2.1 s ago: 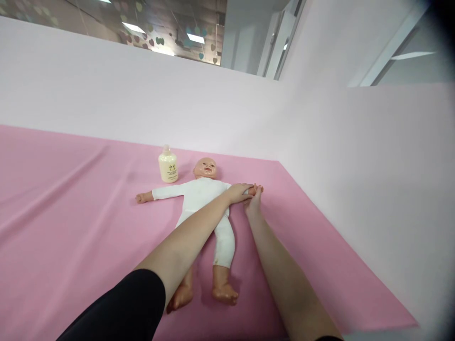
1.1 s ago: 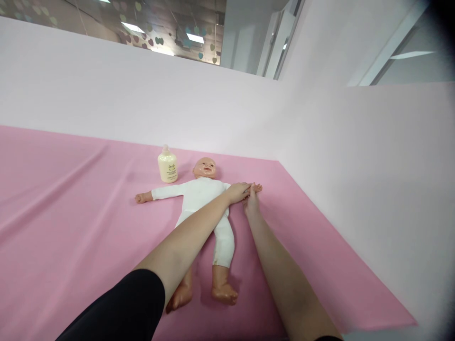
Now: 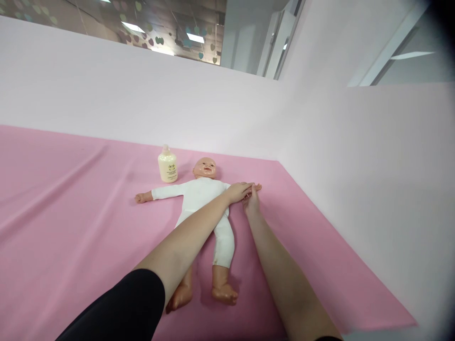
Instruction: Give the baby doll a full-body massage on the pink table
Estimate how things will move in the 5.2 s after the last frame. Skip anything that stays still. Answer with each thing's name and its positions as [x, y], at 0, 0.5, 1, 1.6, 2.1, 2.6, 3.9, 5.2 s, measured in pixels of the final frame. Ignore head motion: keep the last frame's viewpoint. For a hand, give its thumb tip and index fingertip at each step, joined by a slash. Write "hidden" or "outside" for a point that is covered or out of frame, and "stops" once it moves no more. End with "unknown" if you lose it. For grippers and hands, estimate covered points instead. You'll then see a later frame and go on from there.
left hand: [252, 190]/[255, 185] [248, 195]/[251, 187] [248, 197]/[244, 183] [249, 194]/[246, 187] [245, 198]/[249, 189] [197, 184]/[201, 184] [160, 181]/[162, 182] [157, 179]/[161, 183]
right hand: [253, 184]/[249, 182] [250, 185]/[252, 183] [250, 187]/[253, 184] [253, 190]/[259, 186] unknown

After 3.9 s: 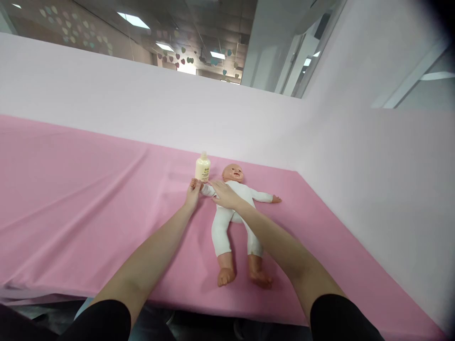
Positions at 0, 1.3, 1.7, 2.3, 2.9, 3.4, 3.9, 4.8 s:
left hand: [201, 180]/[202, 182] [199, 178]/[199, 182] [188, 179]/[200, 180] [186, 182]/[198, 180] [192, 178]/[203, 181] [200, 180]/[204, 181] [201, 180]/[203, 180] [183, 179]/[192, 180]
right hand: [212, 197]/[206, 183] [202, 183]/[193, 179] [194, 189]/[193, 181] [193, 189]/[191, 184] [194, 191]/[196, 187] [197, 187]/[198, 185] [199, 187]/[194, 175] [194, 191]/[194, 185]

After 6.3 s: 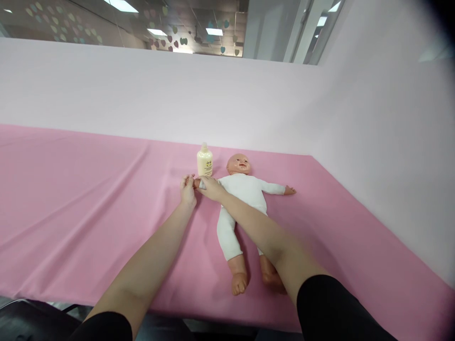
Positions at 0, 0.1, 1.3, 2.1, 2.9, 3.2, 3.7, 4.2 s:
left hand: [192, 174]/[191, 177] [191, 174]/[192, 177] [203, 177]/[198, 177] [194, 175]/[189, 180] unknown

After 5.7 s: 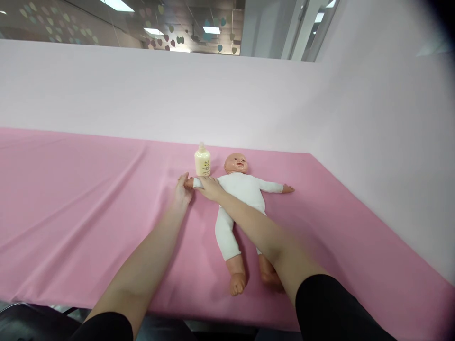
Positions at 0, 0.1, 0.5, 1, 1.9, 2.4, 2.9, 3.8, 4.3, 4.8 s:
left hand: [188, 173]/[184, 178] [185, 173]/[182, 177] [195, 176]/[188, 181] [187, 172]/[186, 179] [184, 175]/[185, 178] [176, 178]/[184, 178] unknown

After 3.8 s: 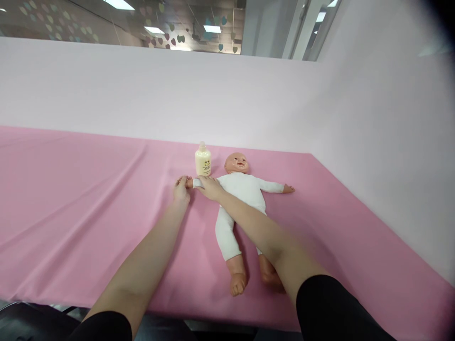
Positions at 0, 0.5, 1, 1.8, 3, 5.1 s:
left hand: [186, 177]/[183, 178] [179, 178]/[185, 177] [183, 174]/[186, 177] [179, 175]/[180, 177] [222, 199]/[223, 201] unknown
right hand: [195, 187]/[195, 180] [196, 187]/[196, 180] [196, 186]/[196, 179] [196, 190]/[195, 182] [249, 272]/[225, 267] [247, 295]/[235, 266]

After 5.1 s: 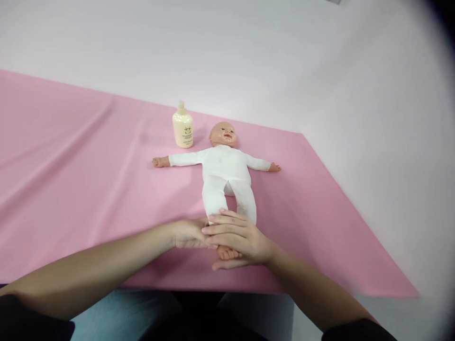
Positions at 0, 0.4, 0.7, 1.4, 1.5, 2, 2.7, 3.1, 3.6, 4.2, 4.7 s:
right hand: [214, 271]/[205, 243] [222, 268]/[209, 244] [219, 266]/[208, 237] [225, 263]/[213, 231] [222, 263]/[219, 227] [225, 259]/[229, 252] [215, 264]/[230, 251] [211, 264]/[223, 247] [211, 255]/[219, 248] [216, 249]/[223, 242] [227, 227]/[234, 224]

